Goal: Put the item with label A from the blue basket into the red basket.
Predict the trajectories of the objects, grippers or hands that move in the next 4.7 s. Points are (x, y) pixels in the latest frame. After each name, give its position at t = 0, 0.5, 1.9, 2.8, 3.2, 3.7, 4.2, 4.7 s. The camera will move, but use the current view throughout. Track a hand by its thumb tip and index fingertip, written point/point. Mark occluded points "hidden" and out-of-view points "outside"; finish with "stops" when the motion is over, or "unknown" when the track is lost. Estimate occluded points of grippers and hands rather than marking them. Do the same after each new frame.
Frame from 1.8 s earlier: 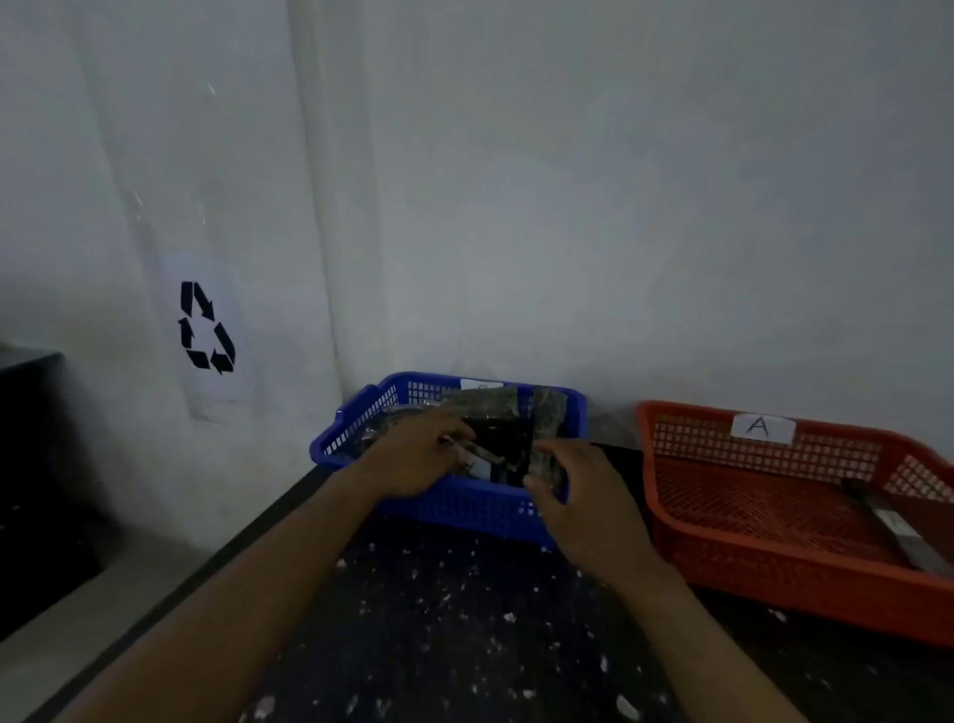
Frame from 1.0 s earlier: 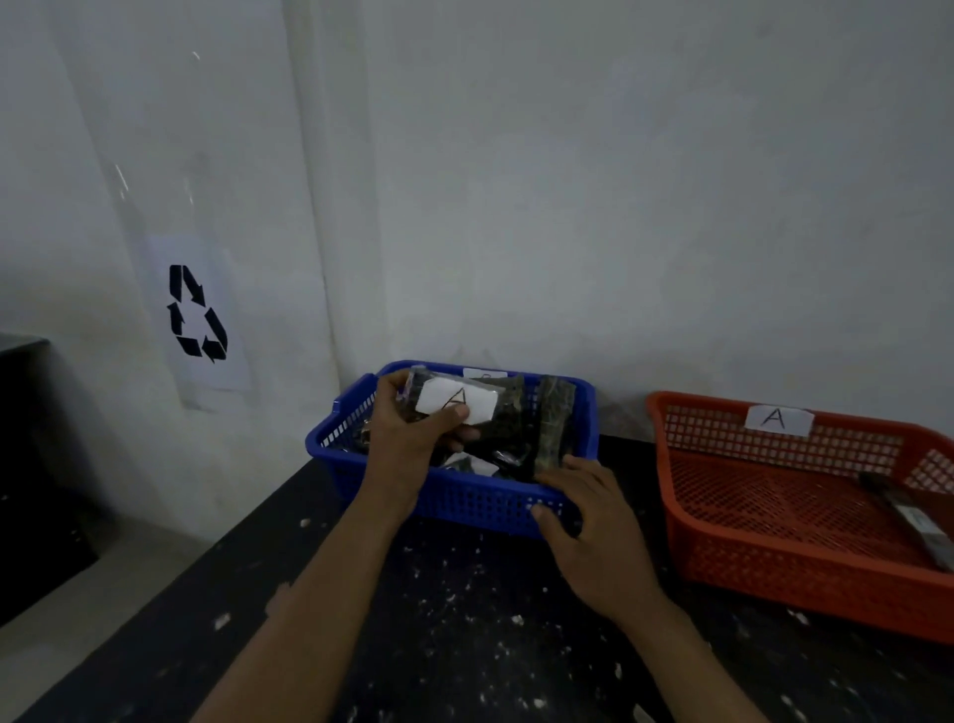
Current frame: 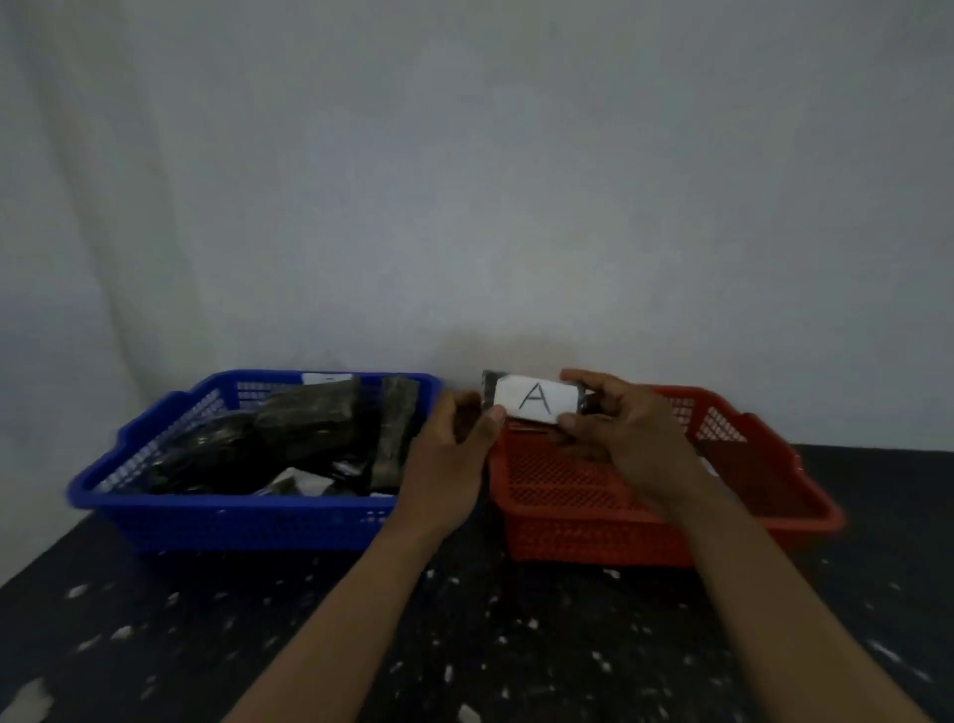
flat dark packet labeled A: (537, 398) (634, 439) stops
long olive packet labeled A: (394, 432) (394, 432) (394, 432) (394, 432) (381, 404) (348, 381) (397, 383) (566, 386)
thick wrapped block labeled B: (310, 414) (310, 414) (310, 414) (307, 362) (293, 390) stops
left hand: (497, 406)/(494, 397) (530, 454)/(539, 439) (471, 420)/(481, 414) (347, 387)/(338, 379) (398, 423)/(383, 404) (358, 358)/(386, 380) (392, 380)/(398, 370) (516, 433)/(515, 427)
right hand: (561, 427)/(562, 379) (658, 442)/(660, 437) (495, 425)/(493, 403) (409, 452)/(412, 428) (414, 457)/(415, 436) (413, 458)/(412, 437) (418, 427)/(425, 386) (578, 392)/(579, 358)

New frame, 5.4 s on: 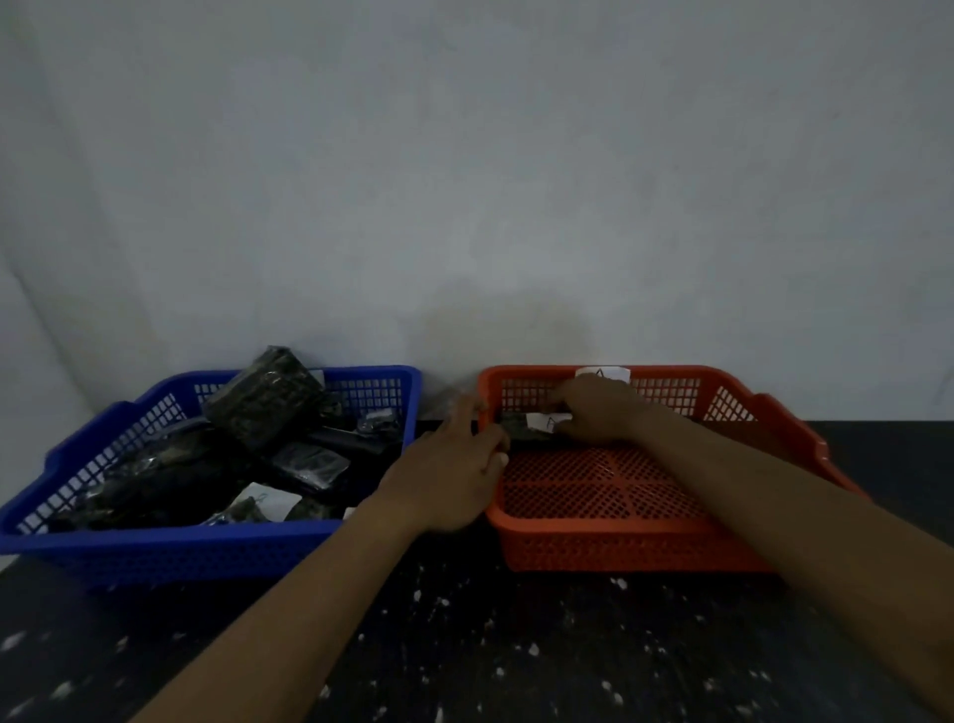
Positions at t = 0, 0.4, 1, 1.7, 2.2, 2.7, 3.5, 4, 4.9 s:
thick wrapped block labeled B: (265, 398) (265, 398) (263, 389) (210, 395) (194, 404) (139, 404) stops
slim black bar labeled B: hidden hidden (302, 442) (302, 442) (302, 442) (310, 448) (322, 456) (283, 408) (309, 416)
shiny dark packet labeled A: (310, 465) (310, 465) (310, 465) (310, 465) (310, 465) (310, 465) (310, 465) (310, 465) (319, 418)
left hand: (511, 451)/(508, 446) (425, 399)/(433, 395) (264, 408)/(234, 401) (182, 379)/(240, 396) (191, 362)/(175, 371) (358, 412)/(345, 429) (310, 450)/(296, 453) (284, 420)/(267, 396) (317, 419)/(321, 417)
right hand: (552, 426)/(543, 407) (457, 417)/(453, 380) (368, 481)/(367, 432) (369, 485)/(352, 448) (360, 483)/(356, 446) (373, 485)/(406, 421) (381, 486)/(405, 423) stops

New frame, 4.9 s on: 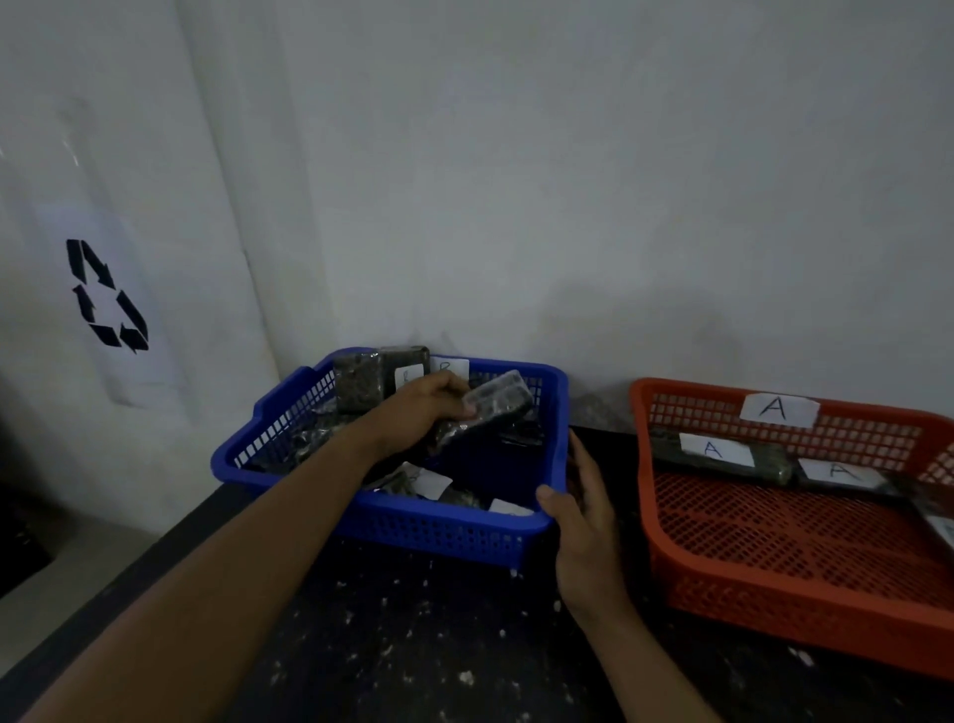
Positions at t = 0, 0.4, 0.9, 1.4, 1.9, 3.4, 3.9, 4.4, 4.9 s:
shiny dark packet labeled A: (484, 408) (481, 436) (473, 433) (504, 339) (831, 421) (857, 487) stops
small camouflage packet labeled B: (422, 483) (422, 483) (422, 483) (422, 483) (422, 483) (422, 483) (422, 483) (449, 487) (444, 446)
left hand: (469, 407)/(470, 405) (487, 406)/(486, 416) (462, 347)/(457, 412) (473, 294)/(462, 329) (715, 350)/(702, 420) (706, 486)/(697, 481) (556, 421)/(568, 427) (435, 487)/(465, 477) (444, 428)/(445, 403)
right hand: (538, 486)/(561, 427) (537, 485)/(560, 426) (537, 488)/(559, 425) (543, 466)/(586, 421) (826, 415)/(825, 384) (865, 495)/(880, 479) (617, 460)/(616, 411) (525, 477)/(551, 419) (531, 479)/(563, 419)

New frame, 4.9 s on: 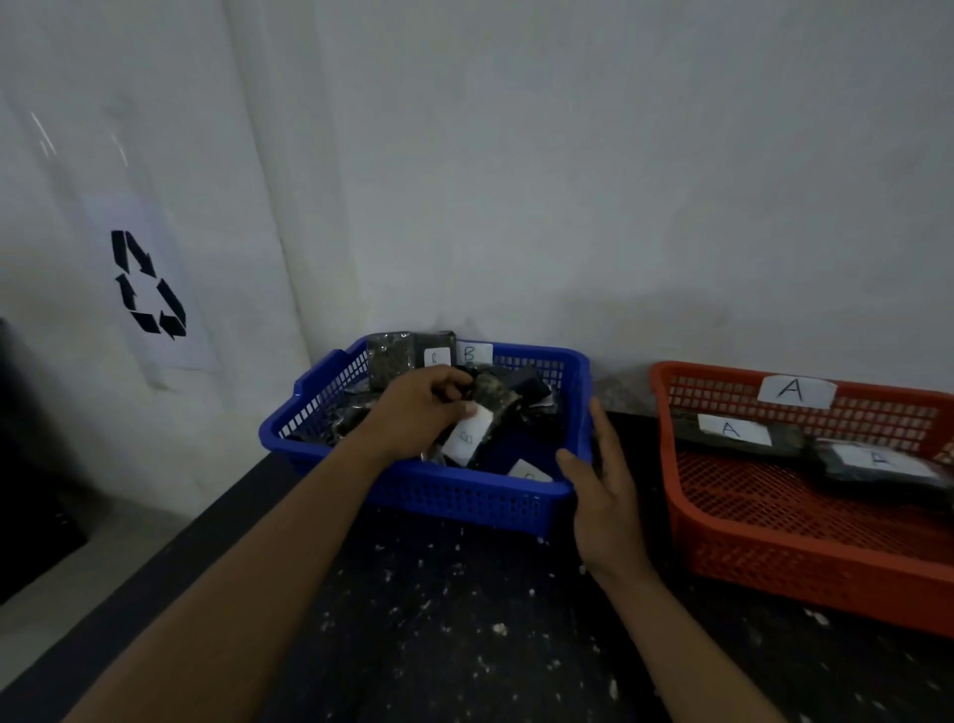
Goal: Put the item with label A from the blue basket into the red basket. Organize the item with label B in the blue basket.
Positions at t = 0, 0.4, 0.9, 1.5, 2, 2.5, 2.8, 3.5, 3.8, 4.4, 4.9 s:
small camouflage packet labeled B: (474, 422) (480, 443) stops
small dark packet labeled A: hidden hidden (438, 438) (411, 394) (417, 393) (661, 409) (873, 443) (900, 505) (907, 507) (887, 506) (887, 506)
long black wrapped packet: (394, 425) (394, 425) (394, 425) (394, 425) (394, 425) (394, 425) (394, 425) (394, 425) (394, 425) (394, 425) (423, 428)
left hand: (475, 405)/(475, 382) (438, 384)/(451, 386) (467, 406)/(458, 440) (406, 364)/(410, 367) (417, 362)/(404, 357) (666, 373)/(666, 380) (763, 424)/(761, 436) (744, 469)/(757, 478) (748, 469)/(760, 476) (532, 388)/(544, 394) (425, 423)/(427, 407)
right hand: (559, 450)/(590, 395) (559, 448)/(590, 394) (559, 449)/(590, 394) (561, 448)/(590, 395) (565, 441)/(593, 394) (688, 409)/(705, 323) (904, 467)/(904, 433) (940, 515)/outside (946, 505)/outside (597, 418)/(608, 395) (567, 443)/(550, 395)

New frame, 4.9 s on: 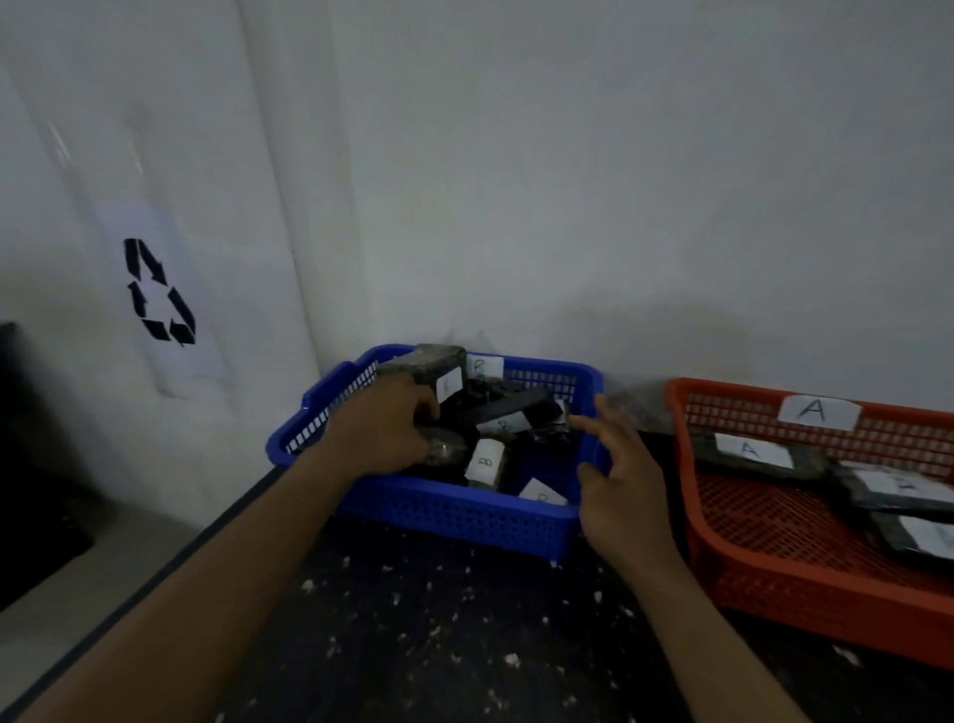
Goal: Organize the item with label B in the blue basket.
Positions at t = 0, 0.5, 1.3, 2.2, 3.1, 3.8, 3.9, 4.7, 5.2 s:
long black wrapped packet: (435, 446) (450, 361) (560, 434) stops
short olive packet labeled A: hidden hidden hidden hidden hidden (373, 400) (393, 396) (446, 413) (623, 411)
left hand: (436, 439)/(438, 423) (435, 367)/(425, 370) (373, 439)/(354, 435) (349, 384)/(382, 386) (376, 456)/(372, 476) (342, 350)/(369, 388) (364, 347)/(388, 375) (436, 418)/(435, 371) (630, 390)/(635, 373)
right hand: (582, 463)/(565, 413) (583, 462)/(566, 418) (585, 462)/(566, 418) (585, 462)/(565, 420) (587, 460)/(564, 421) (584, 462)/(561, 425) (585, 463)/(562, 426) (582, 464)/(561, 426) (645, 419)/(665, 378)

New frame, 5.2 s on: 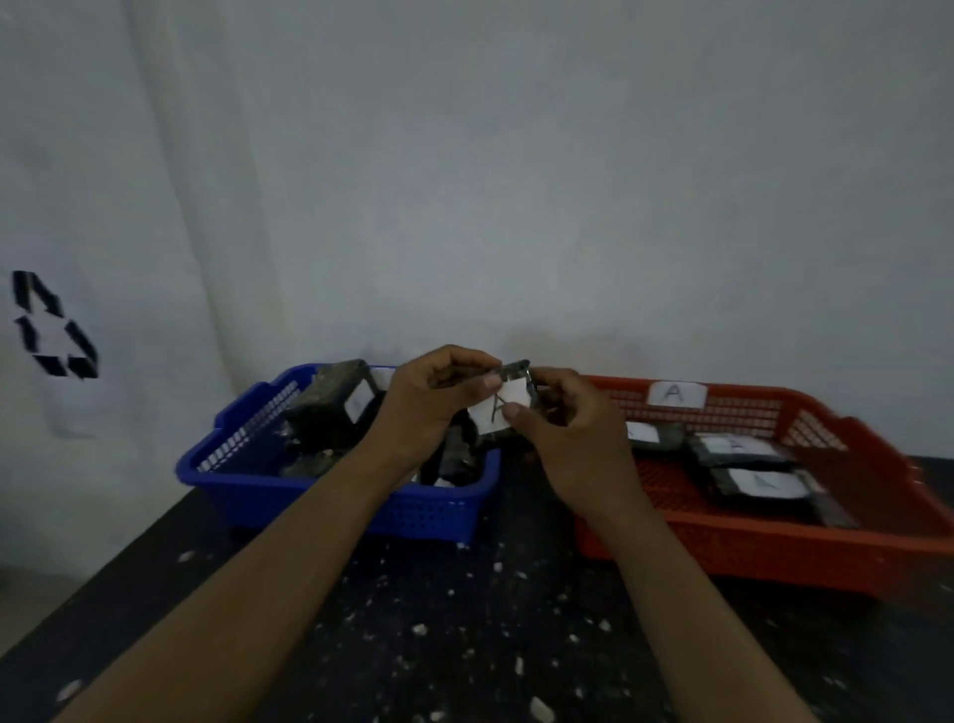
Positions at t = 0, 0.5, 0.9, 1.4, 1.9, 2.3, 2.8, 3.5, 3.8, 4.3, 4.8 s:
short olive packet labeled A: (502, 402) (748, 476) (705, 465) (793, 518) (771, 517) (771, 517) (771, 517) hidden hidden hidden hidden
olive wrapped packet labeled B: (310, 465) (310, 465) (310, 465) (310, 465) (310, 465) (310, 465) (310, 465) (313, 432) (307, 442) (317, 423) (317, 411)
left hand: (494, 381)/(497, 367) (586, 467)/(580, 444) (584, 464)/(581, 443) (585, 464)/(582, 443) (585, 463)/(582, 442) (525, 399)/(534, 391) (260, 418)/(263, 423) (290, 407)/(299, 401) (300, 390)/(313, 423) (307, 400)/(284, 401) (310, 393)/(321, 397)
right hand: (503, 403)/(517, 368) (770, 486)/(783, 475) (726, 470)/(742, 467) (838, 525)/(827, 491) (824, 515)/(812, 477) (630, 412)/(650, 406) (434, 456)/(439, 427) (432, 457)/(441, 416) stops

